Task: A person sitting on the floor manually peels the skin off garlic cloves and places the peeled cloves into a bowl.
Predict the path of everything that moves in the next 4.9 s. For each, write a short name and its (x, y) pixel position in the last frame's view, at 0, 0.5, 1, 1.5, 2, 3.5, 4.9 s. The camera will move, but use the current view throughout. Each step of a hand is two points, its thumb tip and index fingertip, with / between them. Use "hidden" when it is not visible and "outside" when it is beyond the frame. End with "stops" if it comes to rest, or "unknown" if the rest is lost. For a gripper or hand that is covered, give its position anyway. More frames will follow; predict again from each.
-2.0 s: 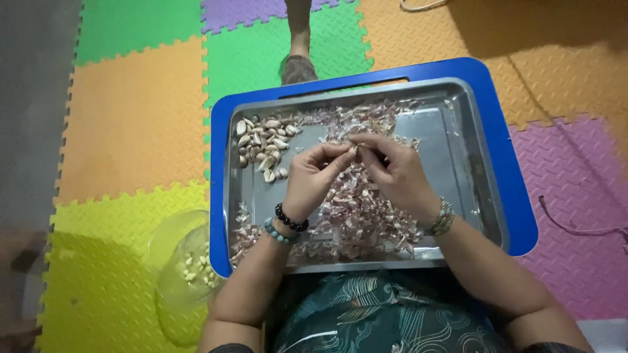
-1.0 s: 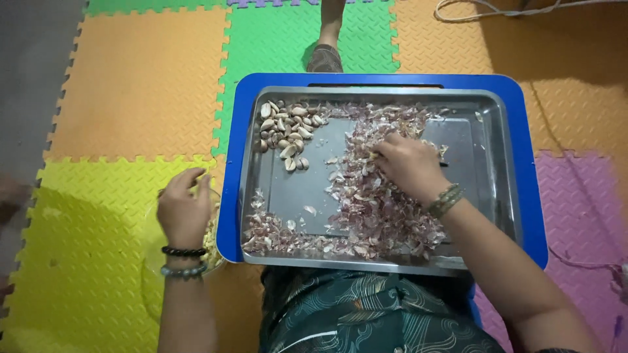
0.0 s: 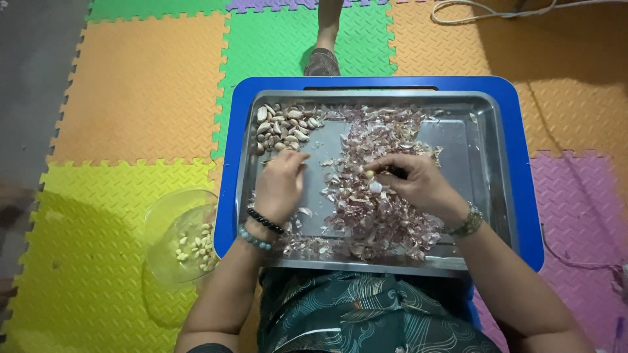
small pale garlic clove: (369, 174) (362, 188) (350, 188) (350, 192) hidden (341, 194) (323, 194)
left hand: (305, 168)/(310, 159) (348, 194)/(348, 176) (353, 192)/(355, 178) (356, 203)/(361, 191) unknown
right hand: (376, 184)/(369, 173) (367, 197)/(364, 184) (364, 199)/(362, 177) (376, 185)/(372, 158) (376, 186)/(374, 162) (356, 206)/(346, 191) (374, 187)/(366, 172)

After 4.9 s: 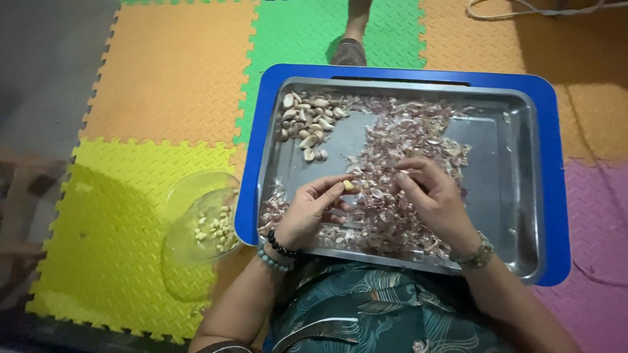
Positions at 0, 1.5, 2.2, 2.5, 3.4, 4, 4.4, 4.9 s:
garlic clove with purplish skin: hidden (364, 127) (402, 147) (401, 150) (405, 154) (408, 155) (406, 151) (407, 157)
left hand: (342, 184)/(349, 177) (365, 130)/(363, 129) (395, 150)/(393, 142) (398, 151)/(397, 145) (407, 160)/(403, 151) (408, 161)/(406, 150) (400, 156)/(403, 145) (406, 159)/(405, 151)
right hand: (401, 180)/(394, 165) (412, 153)/(406, 145) (423, 153)/(415, 142) (416, 161)/(410, 148) (415, 157)/(410, 150) (415, 161)/(411, 150) (421, 157)/(414, 143) (417, 160)/(414, 151)

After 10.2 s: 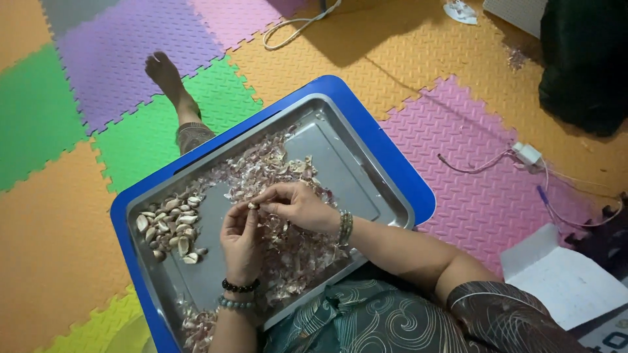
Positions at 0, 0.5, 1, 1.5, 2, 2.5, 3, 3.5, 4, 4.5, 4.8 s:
garlic clove with purplish skin: (253, 205) (256, 209) (255, 209) (239, 210) (255, 209) (251, 211) stops
left hand: (252, 209)/(251, 203) (261, 214)/(255, 206) (256, 213)/(252, 208) (237, 212)/(241, 206) (255, 211)/(252, 201) stops

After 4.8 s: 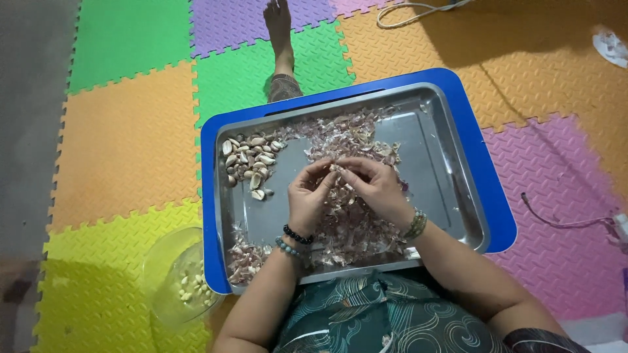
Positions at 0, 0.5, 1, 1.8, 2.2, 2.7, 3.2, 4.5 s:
left hand: (336, 173)/(330, 161) (338, 174)/(332, 164) (340, 174)/(333, 163) (327, 165)/(329, 157) (335, 170)/(331, 161) stops

